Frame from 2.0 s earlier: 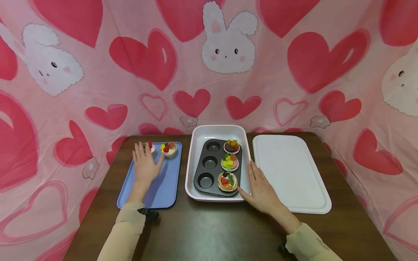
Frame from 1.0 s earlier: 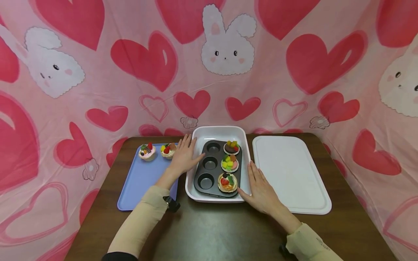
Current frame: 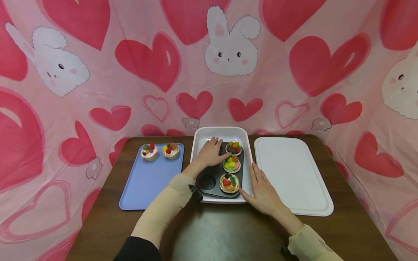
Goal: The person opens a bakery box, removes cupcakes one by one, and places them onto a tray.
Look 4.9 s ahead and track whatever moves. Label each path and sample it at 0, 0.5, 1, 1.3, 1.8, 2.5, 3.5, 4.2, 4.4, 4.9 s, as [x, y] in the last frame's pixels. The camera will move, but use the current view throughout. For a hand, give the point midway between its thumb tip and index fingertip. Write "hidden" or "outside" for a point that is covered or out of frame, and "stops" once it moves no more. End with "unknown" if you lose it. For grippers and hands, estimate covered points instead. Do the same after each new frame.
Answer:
chocolate cupcake with fruit topping: [233, 149] [233, 149] [236, 148] [236, 149] [236, 149] [237, 149] [237, 143] [223, 140] [218, 142] [206, 147]
left hand: [226, 148] [231, 147] [236, 150] [236, 152] [237, 153] [236, 153] [240, 144] [225, 140] [219, 143] [207, 148]

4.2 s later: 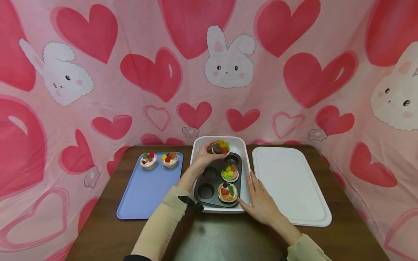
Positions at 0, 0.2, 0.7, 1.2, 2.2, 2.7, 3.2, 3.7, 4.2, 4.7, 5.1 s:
chocolate cupcake with fruit topping: [221, 148] [216, 150] [205, 155] [194, 159] [175, 164] [169, 168] [167, 171] stops
left hand: [223, 148] [217, 151] [205, 156] [195, 160] [176, 165] [169, 168] [167, 171] stops

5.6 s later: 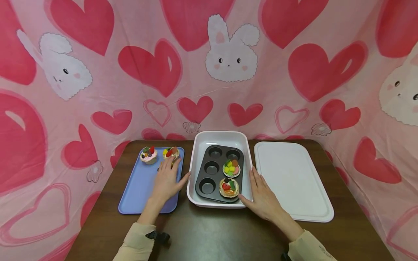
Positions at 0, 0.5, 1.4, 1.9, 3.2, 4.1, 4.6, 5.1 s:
left hand: [184, 168] [197, 168] [230, 167] [233, 166] [233, 172] [233, 168] [231, 166] [230, 166]

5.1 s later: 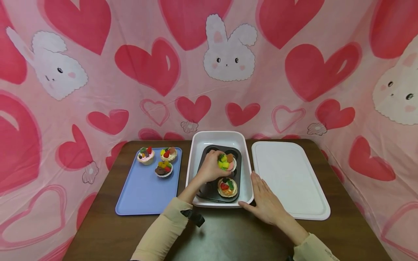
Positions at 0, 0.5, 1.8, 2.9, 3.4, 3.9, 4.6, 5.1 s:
pink cupcake with yellow-green fruit: [226, 162] [224, 164] [207, 168] [174, 167] [157, 169] [142, 170] stops
left hand: [228, 165] [227, 166] [206, 169] [171, 168] [153, 171] [139, 172] stops

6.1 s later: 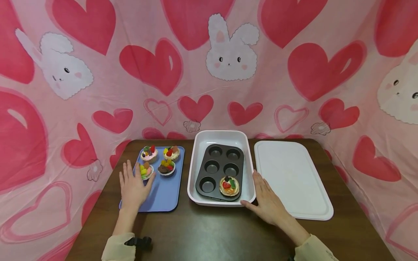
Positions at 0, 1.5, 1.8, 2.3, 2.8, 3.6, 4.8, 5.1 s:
cream cupcake with strawberry and leaf: [229, 186] [229, 186] [229, 186] [229, 186] [229, 186] [230, 185] [215, 176] [207, 175]
left hand: [145, 169] [218, 185] [225, 188] [231, 188] [231, 189] [232, 189] [217, 176] [208, 176]

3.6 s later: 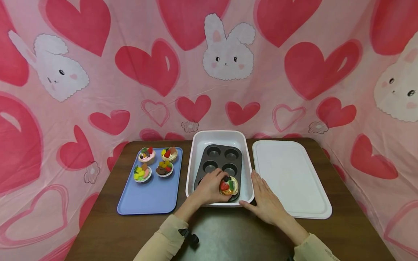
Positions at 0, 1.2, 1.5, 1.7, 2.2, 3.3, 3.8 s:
cream cupcake with strawberry and leaf: [229, 186] [213, 176] [205, 176] [199, 178] [181, 181] [167, 188] [168, 188]
left hand: [230, 189] [215, 177] [206, 176] [199, 178] [180, 181] [166, 188] [167, 189]

